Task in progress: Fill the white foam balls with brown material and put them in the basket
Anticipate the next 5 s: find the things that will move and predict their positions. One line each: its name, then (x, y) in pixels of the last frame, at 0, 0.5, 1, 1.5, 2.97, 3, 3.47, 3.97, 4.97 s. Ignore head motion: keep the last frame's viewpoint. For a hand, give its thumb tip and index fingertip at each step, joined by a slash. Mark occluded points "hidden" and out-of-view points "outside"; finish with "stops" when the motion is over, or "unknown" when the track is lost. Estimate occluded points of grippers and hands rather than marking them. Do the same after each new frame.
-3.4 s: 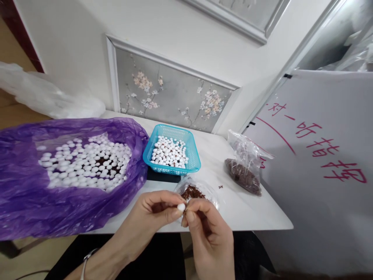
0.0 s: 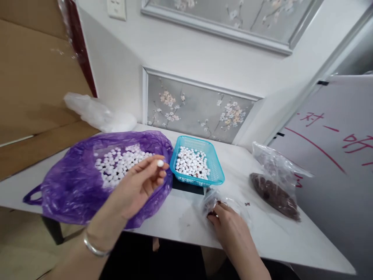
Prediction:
white foam ball: (160, 163) (184, 181) hidden hidden (211, 207) (211, 206) (205, 196) (186, 170) hidden
left hand: (160, 164)/(161, 161) (184, 182)/(186, 176) (225, 213)/(224, 213) (221, 212)/(222, 223) (215, 205)/(215, 206) (214, 205)/(215, 205) (212, 200)/(210, 195) (191, 172)/(188, 169) unknown
right hand: (214, 213)/(207, 215) (219, 207)/(211, 204) (224, 214)/(217, 208) (225, 215)/(219, 213) (218, 210)/(215, 221) (218, 209)/(215, 220) (217, 203)/(214, 199) (236, 217)/(232, 207) unknown

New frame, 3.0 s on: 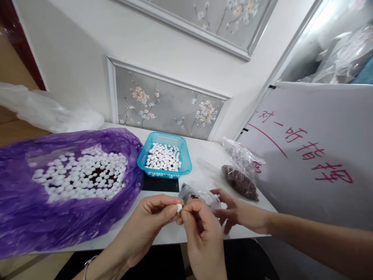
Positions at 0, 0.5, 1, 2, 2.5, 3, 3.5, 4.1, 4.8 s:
white foam ball: (179, 208) (173, 198) (153, 173) hidden hidden hidden hidden hidden hidden
left hand: (181, 206)/(183, 206) (179, 201)/(179, 196) (158, 175)/(157, 171) unknown
right hand: (186, 209)/(183, 221) (185, 203)/(183, 199) (203, 214)/(201, 204) unknown

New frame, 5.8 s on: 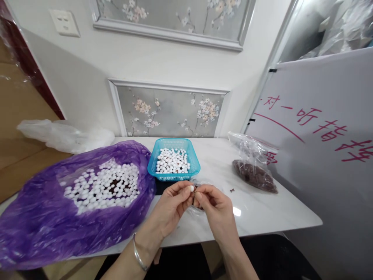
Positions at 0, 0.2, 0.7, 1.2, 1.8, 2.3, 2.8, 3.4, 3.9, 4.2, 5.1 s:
white foam ball: (192, 188) (190, 189) (188, 189) (182, 187) (179, 181) hidden hidden hidden hidden hidden hidden
white foam ball: hidden hidden hidden hidden hidden hidden hidden (164, 183) (195, 193) (197, 195) (196, 196)
left hand: (193, 189)/(192, 187) (192, 189)/(190, 188) (191, 190)/(188, 190) (185, 188)/(185, 185) (184, 183)/(182, 181) (154, 159)/(155, 149) (136, 180)/(138, 173) (162, 184)/(164, 180) (197, 193)/(197, 189) (200, 194)/(200, 193) (198, 198)/(197, 194)
right hand: (197, 193)/(196, 197) (194, 192)/(194, 198) (191, 189)/(193, 189) (194, 191)/(187, 191) (209, 190)/(201, 193) (204, 202)/(198, 205) (198, 204)/(194, 209) (205, 197)/(199, 197) (206, 196)/(204, 197) (203, 198)/(203, 201) (198, 200)/(198, 204)

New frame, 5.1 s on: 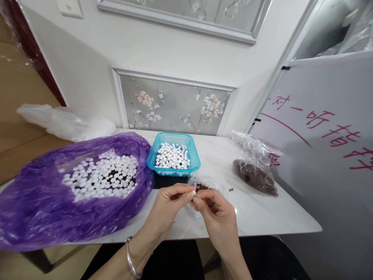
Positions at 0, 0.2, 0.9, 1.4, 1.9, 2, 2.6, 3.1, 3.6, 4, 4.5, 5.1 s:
white foam ball: (194, 193) (192, 193) (186, 190) (184, 188) (173, 157) hidden hidden hidden hidden hidden hidden hidden
white foam ball: hidden hidden hidden hidden hidden hidden hidden hidden (136, 173) (176, 194) (178, 198) (181, 203)
left hand: (196, 194)/(194, 190) (195, 194)/(194, 190) (191, 192)/(188, 186) (189, 191)/(186, 185) (177, 162)/(176, 154) (169, 158)/(167, 144) (133, 181)/(131, 176) (127, 177)/(132, 176) (137, 174)/(138, 171) (177, 190)/(181, 192) (178, 193)/(179, 201) (180, 198)/(183, 203)
right hand: (195, 197)/(195, 201) (193, 197)/(194, 201) (206, 199)/(203, 202) (208, 202)/(203, 205) (202, 196)/(196, 195) (198, 199)/(193, 201) (199, 196)/(196, 201) (203, 192)/(200, 190) (202, 195)/(201, 196) (189, 205)/(187, 204) (192, 212)/(191, 214) (189, 211)/(186, 215)

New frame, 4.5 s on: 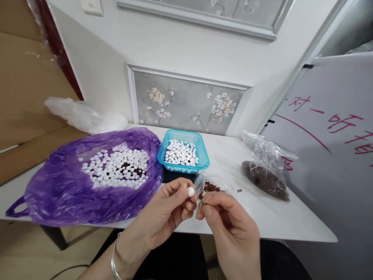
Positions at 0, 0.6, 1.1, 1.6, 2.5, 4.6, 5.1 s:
white foam ball: (191, 191) (194, 195) (195, 198) (193, 199) (195, 200) (180, 164) hidden
left hand: (191, 186)/(192, 194) (194, 191)/(196, 196) (197, 194)/(197, 196) (197, 198)/(195, 199) (196, 199)/(194, 202) (170, 161)/(182, 161) (175, 141)/(174, 137)
right hand: (205, 205)/(205, 206) (202, 204)/(201, 207) (201, 205)/(199, 210) (197, 203)/(198, 208) (199, 205)/(200, 206) (226, 233)/(216, 223) (206, 199)/(200, 201)

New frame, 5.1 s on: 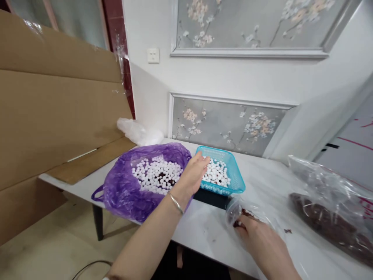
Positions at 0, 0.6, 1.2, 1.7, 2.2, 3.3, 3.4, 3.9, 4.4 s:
white foam ball: hidden hidden (226, 199) (233, 207) (234, 211) (230, 208) (227, 204) (228, 207) (222, 203)
small brown piece: hidden hidden hidden (244, 215) (240, 218) (230, 214) (229, 209) hidden hidden
left hand: (213, 156)/(210, 152) (171, 173)/(170, 168) (229, 200)/(228, 195) (235, 211)/(233, 202) (237, 216)/(235, 209) (234, 211)/(231, 203) (230, 205)/(228, 198) (236, 215)/(233, 206) (229, 206)/(227, 201)
right hand: (242, 223)/(234, 225) (245, 216)/(239, 217) (258, 219)/(255, 220) (252, 224)/(249, 223) (245, 222)/(241, 221) (238, 219)/(236, 211) (246, 221)/(246, 207) (263, 227)/(256, 217) (276, 230)/(268, 223)

